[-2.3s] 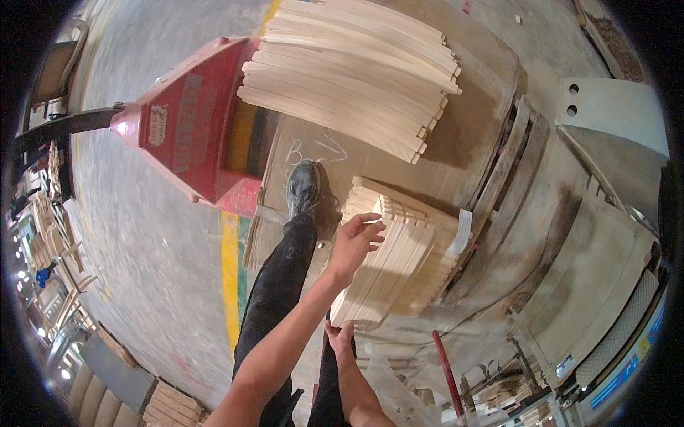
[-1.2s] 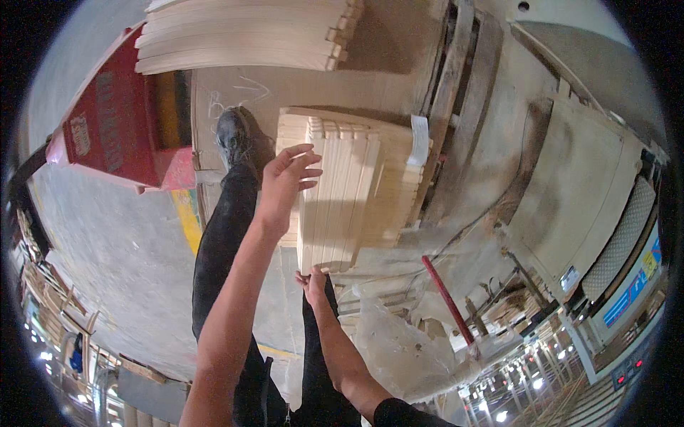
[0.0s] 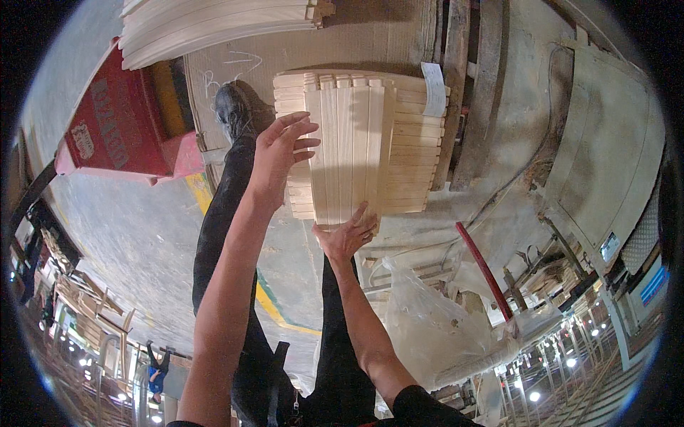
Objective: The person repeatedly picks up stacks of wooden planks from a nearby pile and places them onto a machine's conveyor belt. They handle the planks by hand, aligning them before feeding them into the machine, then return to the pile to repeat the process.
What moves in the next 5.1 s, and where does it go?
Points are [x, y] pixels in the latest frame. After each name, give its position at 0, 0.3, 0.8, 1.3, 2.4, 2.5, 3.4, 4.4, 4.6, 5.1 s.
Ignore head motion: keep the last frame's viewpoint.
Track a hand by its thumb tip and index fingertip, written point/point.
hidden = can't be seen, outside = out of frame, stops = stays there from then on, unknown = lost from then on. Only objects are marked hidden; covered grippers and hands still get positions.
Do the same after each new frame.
bundle of five light wooden planks: [348, 156] [352, 155] [349, 157] [354, 164] [353, 164] [354, 164] [353, 163] [347, 168] [345, 171] [354, 175]
left hand: [301, 122]/[308, 115] [301, 117]/[306, 112] [308, 116]/[311, 112] [309, 117]/[314, 113] [307, 114]/[311, 110] [307, 114]/[311, 110] [308, 114]/[313, 109] [309, 223]/[314, 222] [313, 233]/[321, 227] [319, 234]/[331, 238]
right hand: [320, 225]/[369, 203] [327, 223]/[373, 202] [321, 227]/[372, 204] [324, 237]/[374, 219] [347, 248]/[373, 222] [345, 247]/[374, 222] [341, 231]/[378, 214] [356, 239]/[356, 237] [359, 242]/[361, 240] [367, 242]/[367, 238]

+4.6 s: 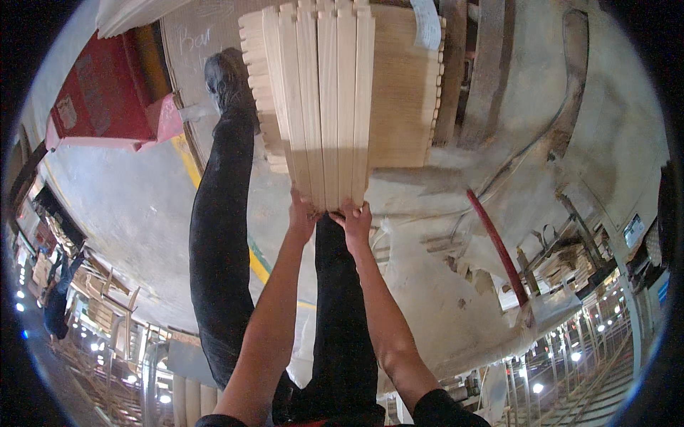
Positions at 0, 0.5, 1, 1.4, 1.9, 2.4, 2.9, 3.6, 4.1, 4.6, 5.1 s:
bundle of five light wooden planks: [327, 112] [342, 119] [341, 125] [337, 130] [334, 141] [360, 136] hidden hidden hidden [664, 227] [660, 220]
left hand: [295, 187]/[307, 184] [302, 189]/[319, 197] [329, 204]/[327, 204] [326, 210]/[324, 206] [332, 217]/[330, 209] [341, 242]/[336, 228] outside outside [638, 327]/[644, 305] [661, 245]/[655, 228] unknown
right hand: [347, 199]/[351, 198] [359, 200]/[360, 198] [353, 205]/[357, 203] [344, 204]/[349, 200] [340, 219]/[347, 211] [354, 241]/[357, 227] outside outside [630, 325]/[630, 314] [650, 245]/[646, 232] [657, 235]/[648, 224]

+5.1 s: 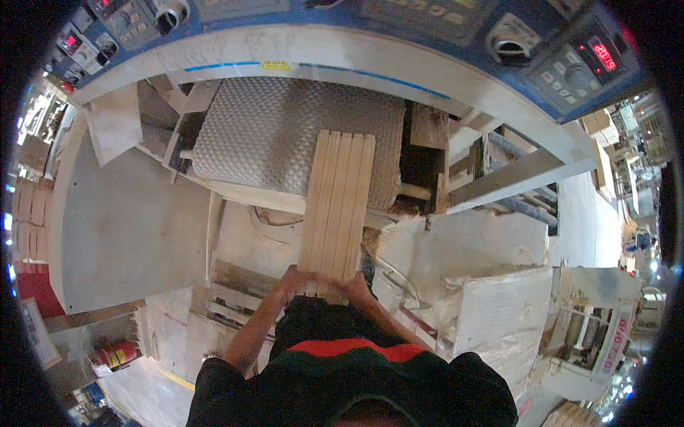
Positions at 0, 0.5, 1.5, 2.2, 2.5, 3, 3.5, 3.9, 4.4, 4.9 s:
bundle of five light wooden planks: [338, 211] [326, 215] [328, 215] [319, 214] [318, 208] [317, 208] [318, 208] [317, 209] [328, 201] [330, 210]
left hand: [320, 278]/[316, 274] [309, 283]/[305, 277] [309, 287]/[306, 278] [282, 229]/[304, 234] [284, 217]/[305, 224] [284, 219]/[302, 223] [284, 219]/[304, 224] [285, 220]/[306, 226] [305, 266]/[310, 257] [308, 272]/[302, 266]
right hand: [331, 280]/[336, 276] [316, 287]/[325, 275] [319, 287]/[326, 277] [321, 273]/[321, 258] [320, 254]/[321, 248] [318, 258]/[323, 250] [319, 263]/[321, 253] [317, 267]/[320, 247] [324, 265]/[329, 258] [323, 275]/[328, 267]

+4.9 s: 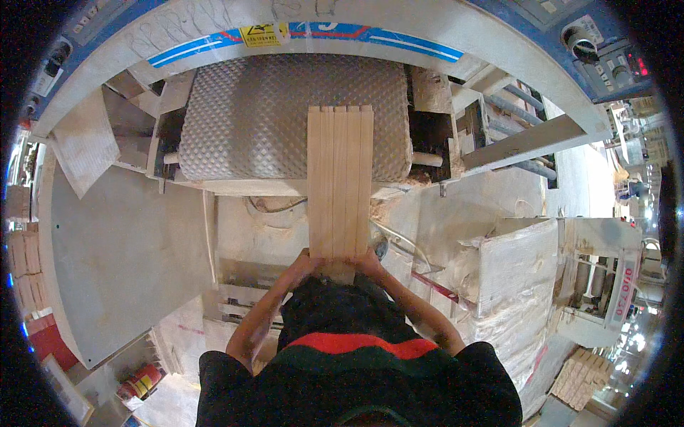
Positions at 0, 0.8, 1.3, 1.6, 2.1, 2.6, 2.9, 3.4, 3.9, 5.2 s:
bundle of five light wooden planks: [340, 190] [339, 193] [339, 192] [331, 191] [327, 190] [326, 189] [329, 192] [328, 197] [340, 188] [349, 155]
left hand: [330, 260]/[320, 254] [331, 281]/[313, 267] [321, 293]/[309, 275] [321, 294]/[311, 273] [319, 294]/[303, 268] [319, 295]/[302, 267] [320, 295]/[304, 268] [320, 297]/[304, 269] [328, 277]/[322, 267] [336, 215]/[337, 209]
right hand: [343, 260]/[346, 250] [343, 277]/[344, 266] [336, 292]/[339, 270] [333, 291]/[335, 270] [333, 293]/[336, 274] [334, 294]/[335, 277] [334, 294]/[336, 277] [332, 295]/[336, 272] [340, 271]/[342, 261] [353, 220]/[354, 214]

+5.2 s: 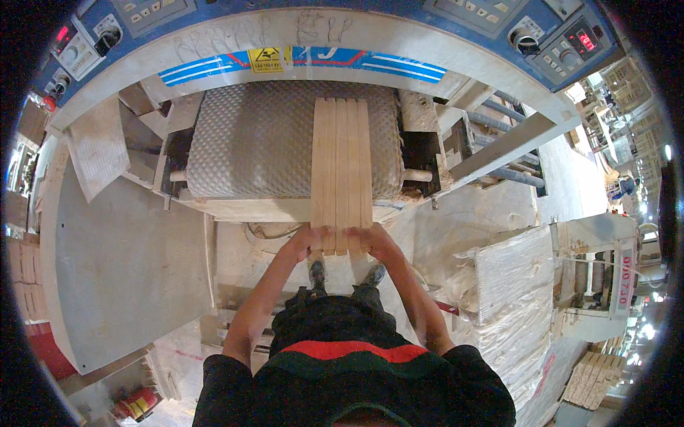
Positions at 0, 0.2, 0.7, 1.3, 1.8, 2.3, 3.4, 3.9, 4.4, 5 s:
bundle of five light wooden planks: [342, 173] [339, 167] [337, 152] [339, 138] [342, 127] [342, 127] hidden hidden hidden hidden
bundle of curved light wooden planks: hidden hidden hidden hidden hidden hidden [343, 405] [343, 405] [343, 405] [327, 395]
left hand: [332, 229]/[333, 225] [326, 218]/[329, 219] [319, 203]/[326, 204] [319, 202]/[330, 202] [326, 219]/[336, 217] [369, 272]/[370, 275] [340, 335]/[335, 332] [331, 369]/[327, 367] [323, 389]/[324, 378] [322, 380]/[325, 373]
right hand: [348, 233]/[349, 229] [349, 223]/[346, 218] [352, 217]/[350, 204] [354, 210]/[350, 205] [359, 213]/[352, 212] [388, 279]/[383, 274] [287, 353]/[286, 352] [297, 407]/[295, 409] [316, 403]/[316, 414] [309, 393]/[304, 397]

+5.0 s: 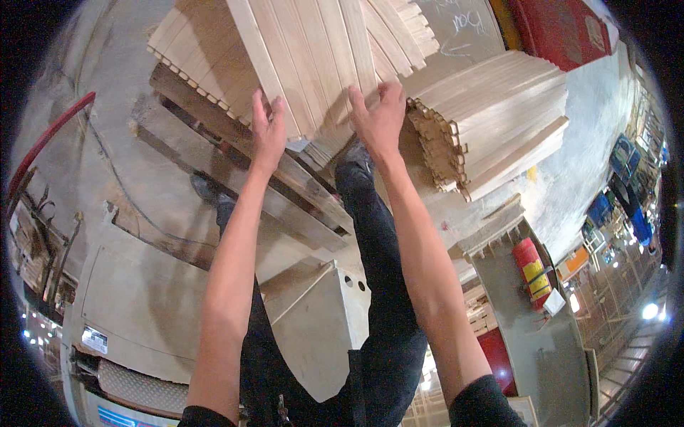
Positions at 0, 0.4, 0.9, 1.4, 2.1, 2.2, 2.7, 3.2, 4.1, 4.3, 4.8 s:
bundle of curved light wooden planks: [312, 53] [294, 56] [293, 69] [297, 42] [315, 47] [309, 40] [305, 30] [285, 19] [322, 39] [307, 58] [140, 206]
left hand: [281, 98]/[270, 87] [278, 111]/[281, 100] [251, 93]/[272, 87] [279, 136]/[285, 126] [248, 110]/[255, 99] [238, 90]/[248, 80] [237, 41]/[237, 44] [268, 95]/[275, 103] [426, 46]/[414, 51] [417, 94]/[404, 94] [247, 300]/[248, 270]
right hand: [353, 91]/[381, 89] [338, 114]/[360, 117] [331, 122]/[348, 121] [327, 148]/[338, 139] [273, 148]/[276, 145] [257, 137]/[260, 133] [230, 125]/[238, 116] [330, 9]/outside [419, 14]/outside [411, 48]/[403, 22] [226, 287]/[237, 194]

